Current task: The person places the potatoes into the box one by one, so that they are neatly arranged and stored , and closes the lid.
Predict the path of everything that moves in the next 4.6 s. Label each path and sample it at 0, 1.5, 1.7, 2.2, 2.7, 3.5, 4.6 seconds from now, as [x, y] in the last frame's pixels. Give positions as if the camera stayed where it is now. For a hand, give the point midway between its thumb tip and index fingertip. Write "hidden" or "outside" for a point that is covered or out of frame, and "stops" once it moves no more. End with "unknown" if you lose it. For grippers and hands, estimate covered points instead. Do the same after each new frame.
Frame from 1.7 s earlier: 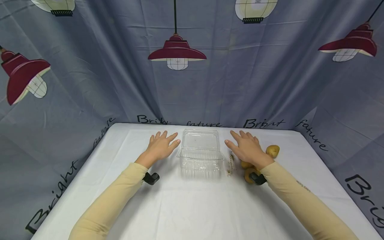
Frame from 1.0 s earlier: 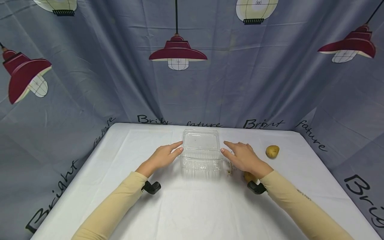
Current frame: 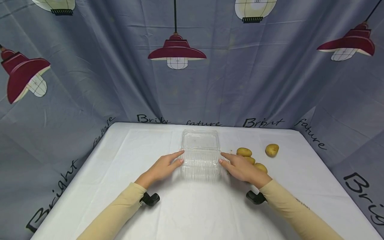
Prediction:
left hand: [187, 156] [188, 165] stops
right hand: [224, 157] [225, 163] [225, 163] [236, 160] [252, 158] [266, 157] [269, 157]

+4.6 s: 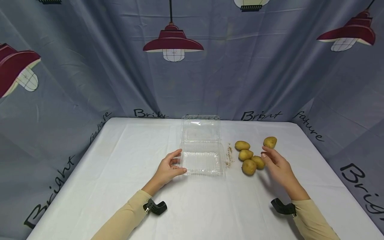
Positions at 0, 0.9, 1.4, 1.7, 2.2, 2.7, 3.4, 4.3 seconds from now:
right hand: [267, 150] [270, 151] [271, 154] [268, 155] [261, 157] [260, 158] [261, 157] [264, 154]

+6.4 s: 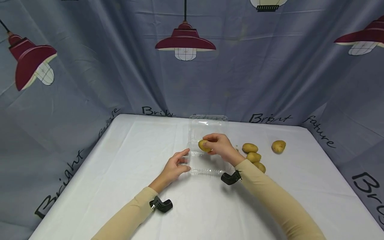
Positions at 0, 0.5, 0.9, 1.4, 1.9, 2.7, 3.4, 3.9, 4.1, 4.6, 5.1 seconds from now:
small oval potato: [205, 145] [199, 151] [197, 155] [196, 158] stops
right hand: [206, 142] [201, 147] [199, 152] [198, 154] [199, 153] [221, 136] [266, 127] [285, 131] [290, 132] [288, 139] [283, 141]

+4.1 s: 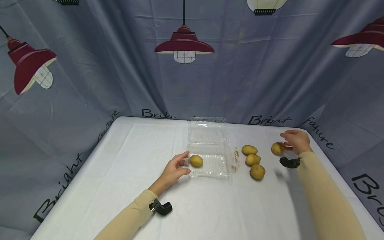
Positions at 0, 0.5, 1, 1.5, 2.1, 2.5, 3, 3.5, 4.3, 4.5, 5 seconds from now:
large elongated potato: [278, 149] [278, 149] [277, 149] [277, 149] [276, 149] [277, 150] [276, 148] [264, 141] [236, 144] [230, 145] [218, 148]
right hand: [289, 134] [287, 141] [282, 143] [283, 143] [283, 143] [283, 143] [282, 140] [268, 134] [237, 138] [231, 139] [218, 144]

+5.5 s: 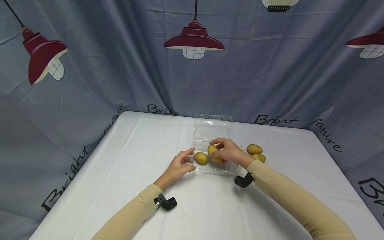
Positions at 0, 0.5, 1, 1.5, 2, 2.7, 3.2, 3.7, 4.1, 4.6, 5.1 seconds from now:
large elongated potato: [215, 153] [215, 158] [214, 159] [214, 163] stops
right hand: [214, 150] [214, 154] [214, 156] [213, 160] [212, 160] [215, 157] [222, 148] [244, 136] [260, 136] [270, 144] [272, 155]

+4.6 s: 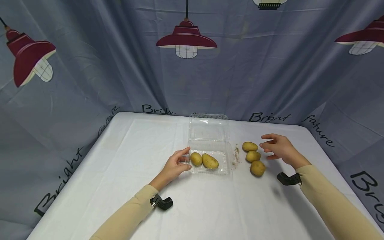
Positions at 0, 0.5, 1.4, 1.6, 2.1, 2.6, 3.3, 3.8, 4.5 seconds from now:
round brownish potato: [257, 168] [257, 168] [257, 168] [257, 168] [256, 168] [256, 167] [256, 165] [251, 159] [238, 150]
right hand: [265, 141] [267, 152] [260, 164] [260, 164] [259, 164] [259, 164] [258, 160] [253, 154] [240, 146]

